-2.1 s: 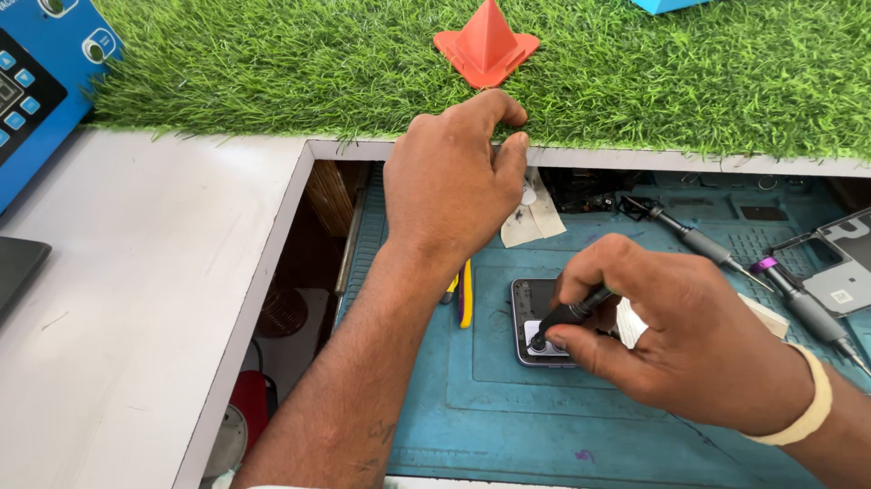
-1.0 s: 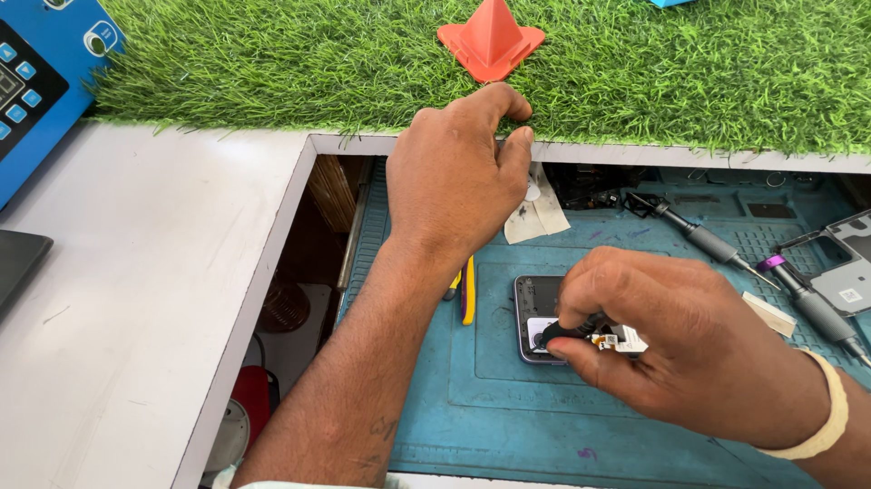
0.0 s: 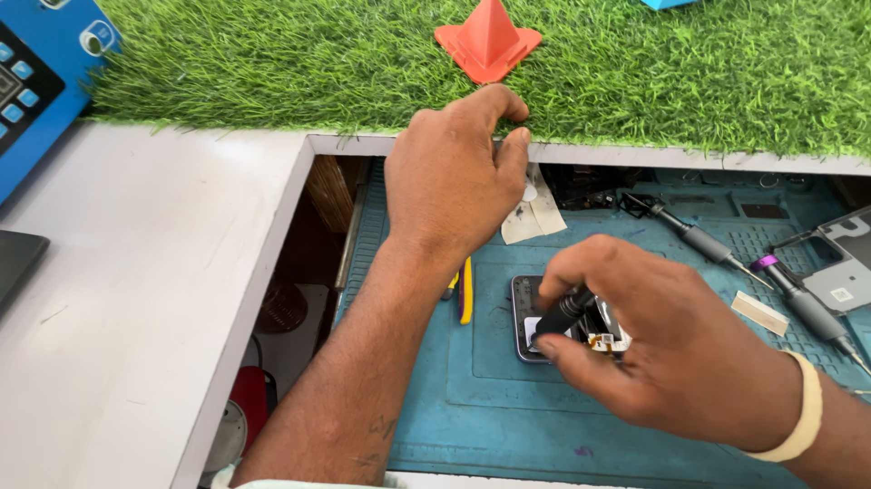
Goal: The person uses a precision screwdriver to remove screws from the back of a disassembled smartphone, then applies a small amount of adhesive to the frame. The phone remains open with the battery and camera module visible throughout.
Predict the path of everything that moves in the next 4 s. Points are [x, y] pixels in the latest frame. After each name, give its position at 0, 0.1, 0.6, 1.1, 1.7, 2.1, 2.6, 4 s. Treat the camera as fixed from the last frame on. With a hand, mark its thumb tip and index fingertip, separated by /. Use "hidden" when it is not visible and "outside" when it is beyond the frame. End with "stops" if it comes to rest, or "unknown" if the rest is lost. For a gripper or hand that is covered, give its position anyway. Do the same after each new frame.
black precision screwdriver with green cap: [563, 312] [551, 303] [541, 309] [548, 317] [553, 316] [646, 241] [823, 221] [760, 279]
opened purple smartphone: [603, 323] [603, 323] [603, 323] [603, 323] [603, 323] [603, 323] [703, 359] [668, 351]
left hand: [525, 135]/[518, 115] [523, 133]/[516, 113] [521, 137]/[515, 115] [523, 140]/[517, 117] [522, 138]/[517, 114] [583, 164]/[595, 155] [692, 428]/[699, 313] [652, 422]/[645, 310]
right hand: [548, 347]/[547, 293] [531, 340]/[529, 288] [542, 345]/[521, 311] [545, 355]/[531, 304] [557, 356]/[534, 304] [624, 277]/[638, 219] [798, 239]/[830, 190] [729, 308]/[732, 267]

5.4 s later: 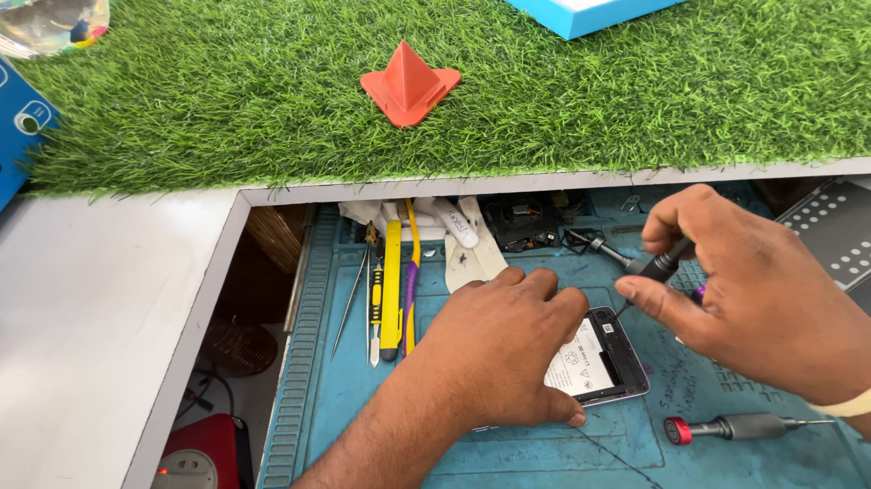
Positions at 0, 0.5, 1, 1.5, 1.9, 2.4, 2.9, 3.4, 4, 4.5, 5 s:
black precision screwdriver with green cap: [659, 269] [655, 273] [653, 274] [648, 273] [641, 275] [636, 278] [648, 264] [634, 279] [639, 268] [656, 285] [659, 282]
left hand: [573, 427]/[557, 333] [574, 430]/[558, 331] [572, 428]/[556, 331] [571, 429]/[555, 331] [572, 431]/[558, 327] [572, 430]/[556, 329] [572, 430]/[555, 337] [569, 428]/[551, 341] [572, 431]/[550, 349] stops
right hand: [629, 288]/[656, 238] [640, 298]/[654, 240] [628, 303]/[644, 246] [637, 298]/[652, 249] [633, 300]/[643, 254] [627, 299]/[635, 251] [620, 286]/[658, 240] [631, 306]/[634, 252] [621, 300]/[636, 242] [641, 316]/[642, 261] [635, 309]/[647, 254]

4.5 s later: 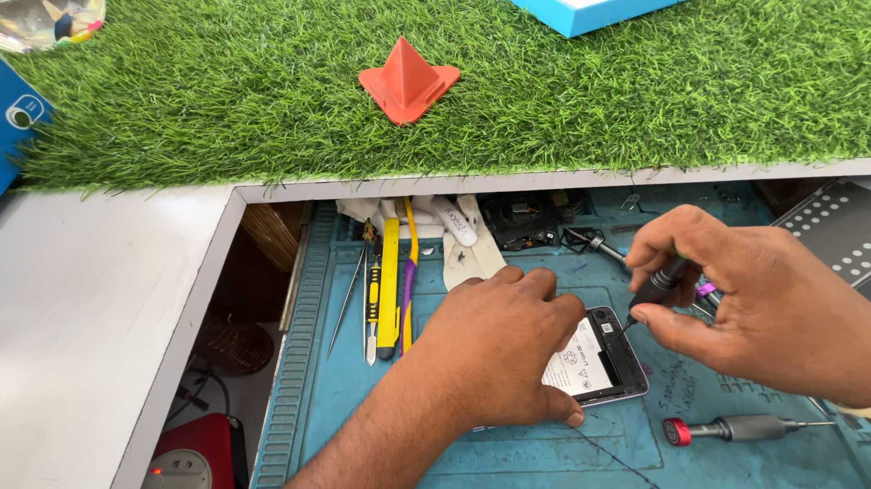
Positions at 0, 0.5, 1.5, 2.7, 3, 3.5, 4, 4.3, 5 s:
black precision screwdriver with green cap: [657, 285] [659, 283] [661, 285] [662, 280] [663, 280] [663, 286] [652, 291] [661, 305] [661, 318]
right hand: [641, 317]/[642, 261] [636, 310]/[648, 254] [621, 310]/[657, 261] [637, 307]/[645, 254] [625, 303]/[657, 249] [631, 315]/[651, 265] [644, 320]/[646, 268] [658, 329]/[653, 284] [643, 335]/[646, 294]

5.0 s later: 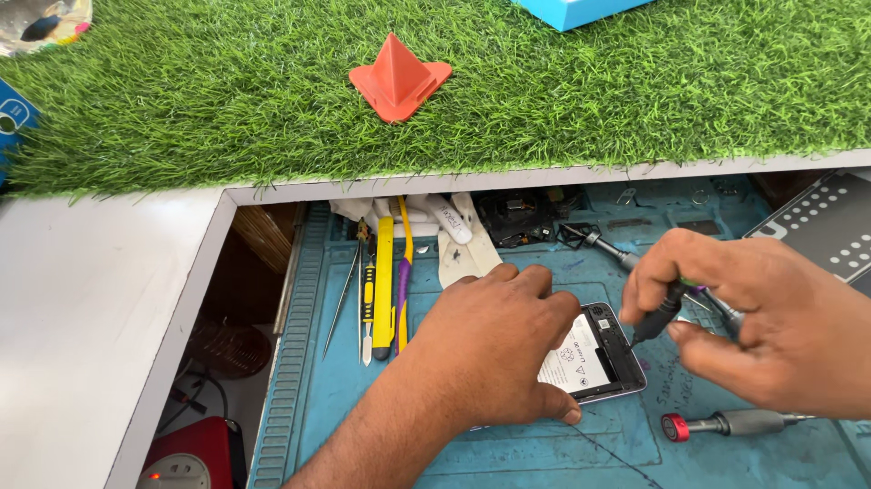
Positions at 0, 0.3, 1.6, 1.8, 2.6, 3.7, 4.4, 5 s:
black precision screwdriver with green cap: [659, 315] [663, 298] [659, 302] [672, 296] [655, 307] [650, 317] [652, 312] [665, 300]
opened purple smartphone: [568, 359] [567, 358] [567, 358] [567, 357] [558, 339] stops
left hand: [570, 428]/[545, 346] [571, 430]/[543, 346] [571, 429]/[542, 347] [570, 425]/[547, 342] [550, 396]/[536, 316] stops
right hand: [641, 332]/[643, 292] [633, 316]/[638, 286] [646, 336]/[646, 281] [655, 326]/[658, 275] [648, 329]/[660, 290] [634, 347]/[638, 299] [639, 347]/[640, 285] [645, 331]/[661, 280]

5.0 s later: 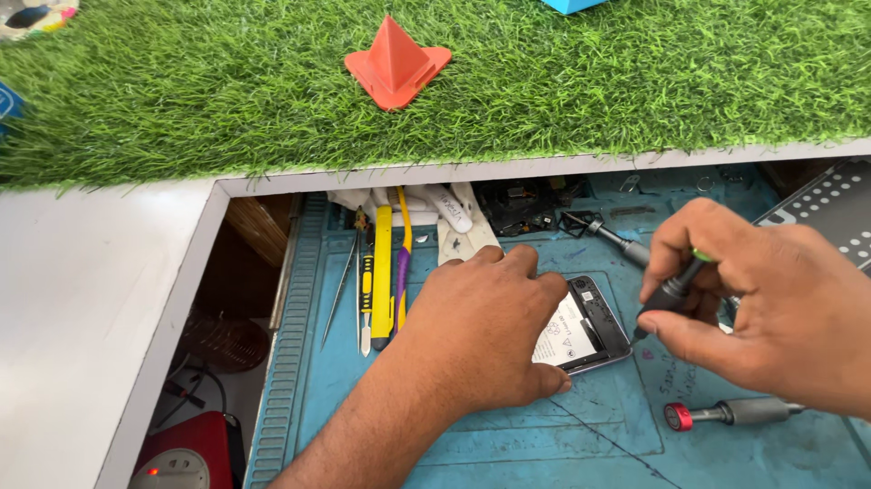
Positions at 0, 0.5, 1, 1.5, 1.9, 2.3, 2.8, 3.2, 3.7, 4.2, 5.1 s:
black precision screwdriver with green cap: [670, 293] [668, 295] [668, 297] [671, 296] [668, 299] [664, 300] [664, 301] [658, 305] [652, 292] [780, 231] [704, 208]
right hand: [649, 324]/[666, 273] [662, 323]/[667, 275] [646, 322]/[666, 288] [676, 339]/[686, 290] [656, 332]/[672, 289] [659, 336]/[672, 283] [637, 311]/[637, 272] [664, 324]/[648, 278] [645, 317]/[621, 262] [717, 218]/[709, 217] [682, 205]/[690, 229]

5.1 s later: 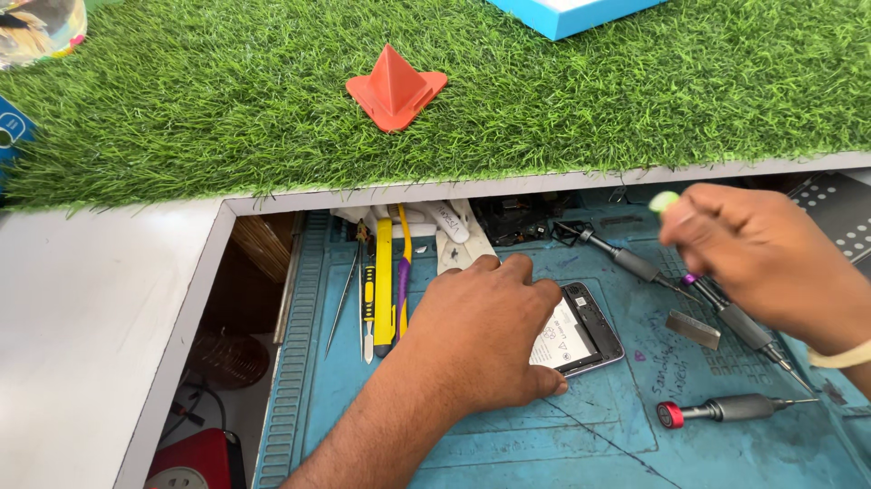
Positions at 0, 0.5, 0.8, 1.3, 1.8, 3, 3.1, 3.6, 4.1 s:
black precision screwdriver with green cap: [685, 221] [683, 223] [647, 239] [647, 239] [647, 239] [647, 239] [647, 239] hidden hidden
opened purple smartphone: [553, 340] [552, 340] [553, 339] [536, 345] [584, 287] [571, 293] [573, 296] [599, 236] [606, 249]
left hand: [554, 394]/[535, 316] [554, 392]/[530, 323] [556, 395]/[537, 321] [555, 356]/[546, 285] [571, 306]/[576, 277] [528, 199]/[496, 219] [522, 195]/[489, 217] [501, 206]/[495, 214] [507, 222]/[507, 222]
right hand: [668, 218]/[676, 240] [675, 234]/[667, 202] [651, 240]/[661, 212] [594, 311]/[578, 289] [618, 318]/[605, 277] [642, 298]/[604, 277] [641, 297]/[603, 272] [657, 235]/[643, 236] [705, 188]/[603, 236]

